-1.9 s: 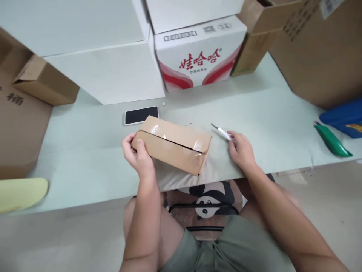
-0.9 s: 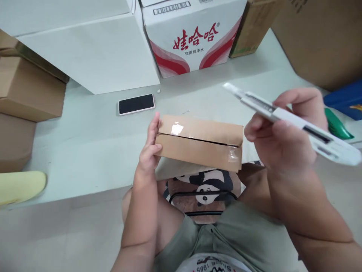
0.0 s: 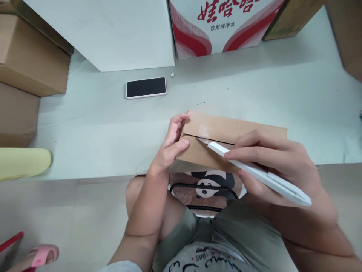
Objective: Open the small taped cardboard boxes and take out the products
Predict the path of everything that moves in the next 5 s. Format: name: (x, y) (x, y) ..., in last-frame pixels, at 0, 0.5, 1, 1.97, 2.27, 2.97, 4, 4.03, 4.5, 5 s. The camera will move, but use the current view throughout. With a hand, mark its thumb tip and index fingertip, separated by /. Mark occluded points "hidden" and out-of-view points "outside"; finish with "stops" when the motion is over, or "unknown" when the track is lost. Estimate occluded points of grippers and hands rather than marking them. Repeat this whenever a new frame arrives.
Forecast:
small taped cardboard box: (232, 142) (226, 142) (232, 144) (216, 138) (203, 133) (203, 138) (218, 138) (219, 138) (229, 143) (259, 201)
white utility knife: (257, 172) (282, 174) (273, 184) (300, 113) (265, 114) stops
yellow cream puff snack box: hidden hidden hidden (215, 143) (215, 143) (215, 143) (228, 141) (230, 139) hidden hidden
left hand: (190, 144)/(188, 117) (189, 143)/(186, 116) (188, 149)/(179, 137) (179, 145)/(170, 136) (162, 140)/(160, 138) (148, 142)/(154, 141) (231, 154)/(229, 147) (232, 154)/(230, 146) unknown
right hand: (235, 166)/(224, 163) (258, 167)/(253, 179) (255, 179)/(248, 188) (286, 117)/(289, 109) (256, 121)/(261, 115) unknown

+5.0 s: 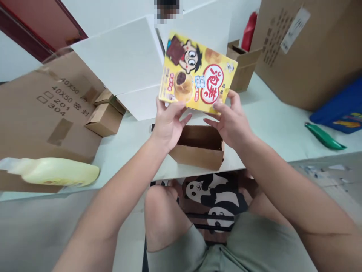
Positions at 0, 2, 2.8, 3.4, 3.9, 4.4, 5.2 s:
small taped cardboard box: (198, 146) (196, 149) (199, 145) (201, 144) (241, 89) (238, 84) (201, 99)
yellow cream puff snack box: (197, 74) (244, 97) (223, 86) (223, 86) (223, 86) hidden hidden
left hand: (180, 96)/(174, 92) (163, 129)/(166, 131) (154, 129)/(160, 130) (147, 136)/(152, 137) (147, 132)/(153, 136) (153, 127)/(160, 130) (148, 132)/(154, 134)
right hand: (212, 100)/(215, 90) (250, 100)/(255, 101) (232, 101)/(230, 104) (230, 148)/(232, 149) (272, 94)/(261, 100) (262, 73)/(254, 85) (197, 113)/(198, 116)

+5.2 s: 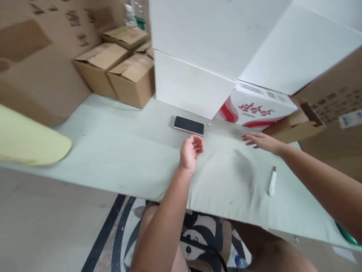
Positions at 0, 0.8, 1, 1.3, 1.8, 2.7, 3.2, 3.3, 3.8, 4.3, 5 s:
white utility knife: (273, 181) (273, 181) (273, 181) (273, 181) (261, 173) (325, 189) (315, 199) (304, 202) (296, 207) (291, 205) (286, 204)
small taped cardboard box: (133, 79) (141, 83) (141, 96) (186, 157) (222, 171) (232, 182) (239, 190) stops
left hand: (192, 134)/(198, 141) (136, 133)/(147, 137) (122, 138)/(133, 140) (150, 139)/(148, 132) (217, 144)/(214, 139) (236, 160)/(224, 151) (241, 163)/(231, 156) (241, 165)/(230, 156) (241, 166)/(231, 156) (237, 166)/(229, 155) (237, 166)/(230, 155)
right hand: (245, 136)/(240, 139) (134, 98)/(133, 82) (148, 121)/(144, 103) (228, 178)/(225, 168) (260, 183)/(259, 179) (334, 195)/(324, 190) (308, 193)/(299, 183) (295, 194)/(289, 188) (287, 197)/(277, 193) (281, 195)/(277, 194) (278, 194)/(274, 194)

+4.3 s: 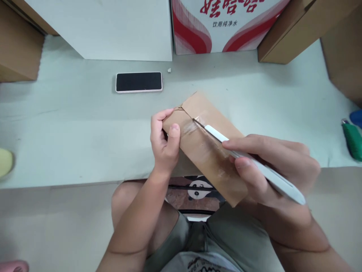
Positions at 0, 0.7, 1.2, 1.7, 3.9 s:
white utility knife: (252, 162) (249, 161) (250, 162) hidden (316, 129)
small taped cardboard box: (208, 147) (208, 148) (208, 148) (217, 149) (245, 148)
left hand: (177, 126)/(173, 112) (176, 127)/(173, 112) (176, 127)/(172, 112) (175, 132)/(169, 113) (234, 135)/(223, 140)

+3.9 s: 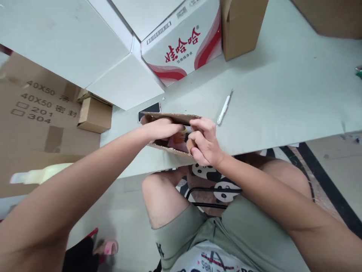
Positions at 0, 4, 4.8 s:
pink product box: (180, 140) (172, 142) (163, 140)
left hand: (186, 128)/(178, 133) (148, 143)/(161, 146) (173, 136)/(163, 133)
right hand: (191, 149)/(187, 143) (180, 160)/(182, 147) (181, 160)/(180, 144)

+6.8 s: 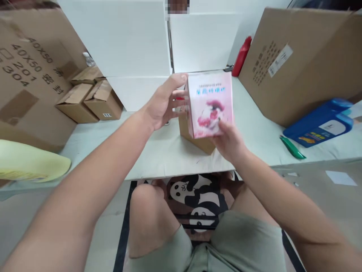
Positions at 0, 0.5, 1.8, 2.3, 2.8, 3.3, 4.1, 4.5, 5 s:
small taped cardboard box: (197, 136) (197, 136) (197, 136) (200, 125) (238, 107) (237, 93) (193, 92) (193, 92) hidden
pink product box: (210, 104) (197, 71) (224, 91) (216, 92) (216, 92) hidden hidden hidden hidden
small taped cardboard box: (103, 100) (103, 100) (103, 100) (103, 100) (103, 100) (103, 100) (103, 100) (103, 105) (114, 121)
left hand: (189, 76)/(195, 74) (185, 63)/(189, 75) (178, 131)/(179, 138) (174, 131)/(176, 137) (170, 132)/(173, 139) (176, 130)/(177, 136) (154, 128)/(157, 135) (134, 130)/(136, 137) (93, 145)/(87, 146)
right hand: (213, 119)/(207, 103) (206, 66)/(199, 73) (227, 94)/(227, 96) (222, 131)/(226, 125) (262, 114)/(258, 114) (258, 87)/(255, 91) (168, 105)/(168, 104) (100, 118)/(95, 106) (126, 134)/(121, 122)

